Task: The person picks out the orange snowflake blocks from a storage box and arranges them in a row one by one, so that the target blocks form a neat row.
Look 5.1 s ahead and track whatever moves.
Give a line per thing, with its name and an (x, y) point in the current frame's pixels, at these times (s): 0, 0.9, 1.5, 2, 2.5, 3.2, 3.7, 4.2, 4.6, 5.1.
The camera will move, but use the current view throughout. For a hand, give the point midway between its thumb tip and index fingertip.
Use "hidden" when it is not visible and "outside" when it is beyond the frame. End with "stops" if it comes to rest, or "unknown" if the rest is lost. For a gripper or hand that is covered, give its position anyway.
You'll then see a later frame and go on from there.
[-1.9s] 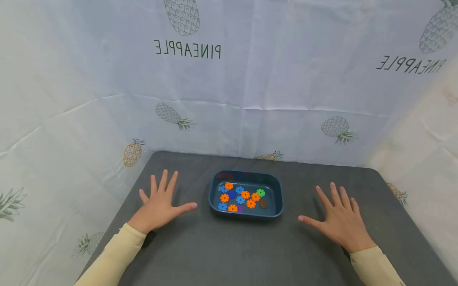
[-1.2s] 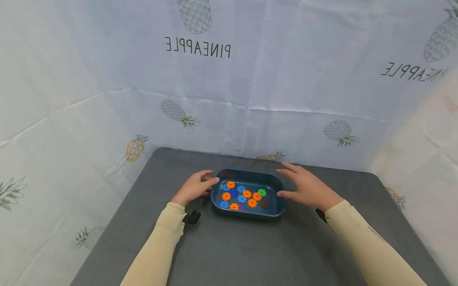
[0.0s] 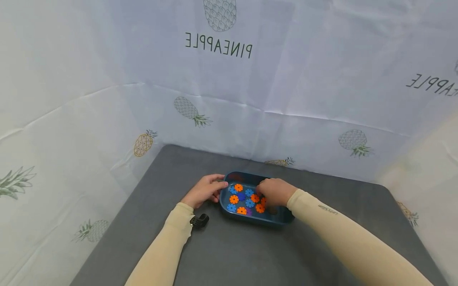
orange snowflake block: (264, 201) (263, 199) (269, 191) (291, 189) (304, 195) (301, 204) (298, 205) stops
right hand: (263, 205) (263, 203) (267, 196) (290, 193) (304, 199) (301, 207) (298, 208) (297, 208) (298, 207) (298, 200)

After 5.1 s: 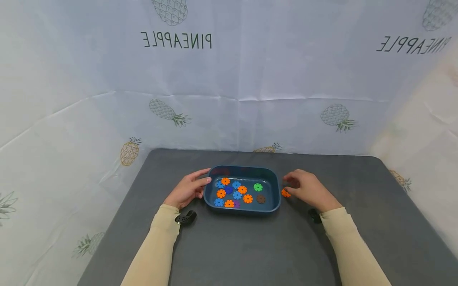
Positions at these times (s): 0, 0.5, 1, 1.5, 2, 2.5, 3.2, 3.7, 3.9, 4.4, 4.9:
orange snowflake block: (248, 199) (248, 199) (248, 199) (244, 198) (244, 194) (245, 186) (254, 177) (283, 181) (291, 183) (296, 189) (296, 191)
right hand: (285, 187) (253, 190) (242, 203) (241, 203) (243, 199) (244, 192) (252, 181) (282, 182) (291, 185) (295, 190) (294, 193)

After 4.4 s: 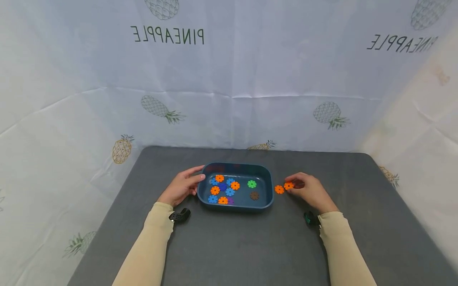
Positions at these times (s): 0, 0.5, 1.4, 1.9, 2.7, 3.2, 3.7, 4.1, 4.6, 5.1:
right hand: (288, 187) (287, 190) (288, 189) (281, 180) (233, 183) (228, 189) (229, 190) (230, 189) (230, 186) (226, 184)

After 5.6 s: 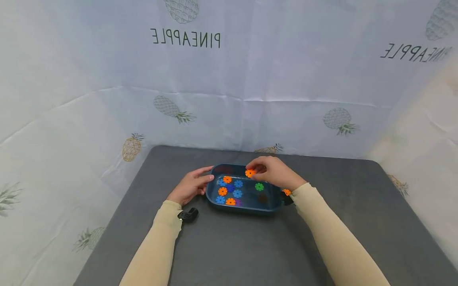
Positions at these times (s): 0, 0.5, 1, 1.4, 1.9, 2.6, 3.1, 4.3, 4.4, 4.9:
orange snowflake block: (250, 173) (285, 178) (307, 187) (308, 191) (306, 191) stops
right hand: (249, 175) (286, 180) (308, 188) (308, 192) (306, 193) (306, 194) (293, 180) (227, 203) stops

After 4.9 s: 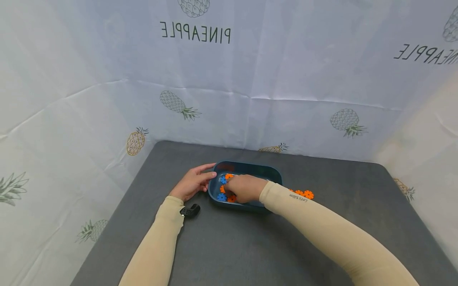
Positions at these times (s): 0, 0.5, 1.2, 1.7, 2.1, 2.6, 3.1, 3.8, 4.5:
orange snowflake block: (232, 199) (231, 198) (235, 187) (249, 179) (278, 175) (309, 182) (319, 189) stops
right hand: (231, 201) (229, 200) (232, 192) (246, 182) (277, 178) (308, 184) (319, 191) stops

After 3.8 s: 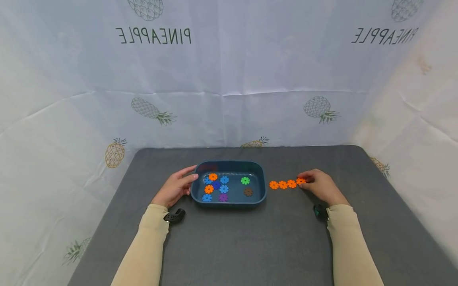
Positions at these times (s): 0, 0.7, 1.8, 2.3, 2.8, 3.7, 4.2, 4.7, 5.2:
orange snowflake block: (209, 189) (209, 189) (209, 189) (209, 189) (209, 189) (208, 186) (212, 177) (243, 166) (292, 171)
right hand: (300, 183) (300, 184) (241, 170) (204, 189) (203, 192) (202, 191) (208, 180) (243, 168) (293, 172)

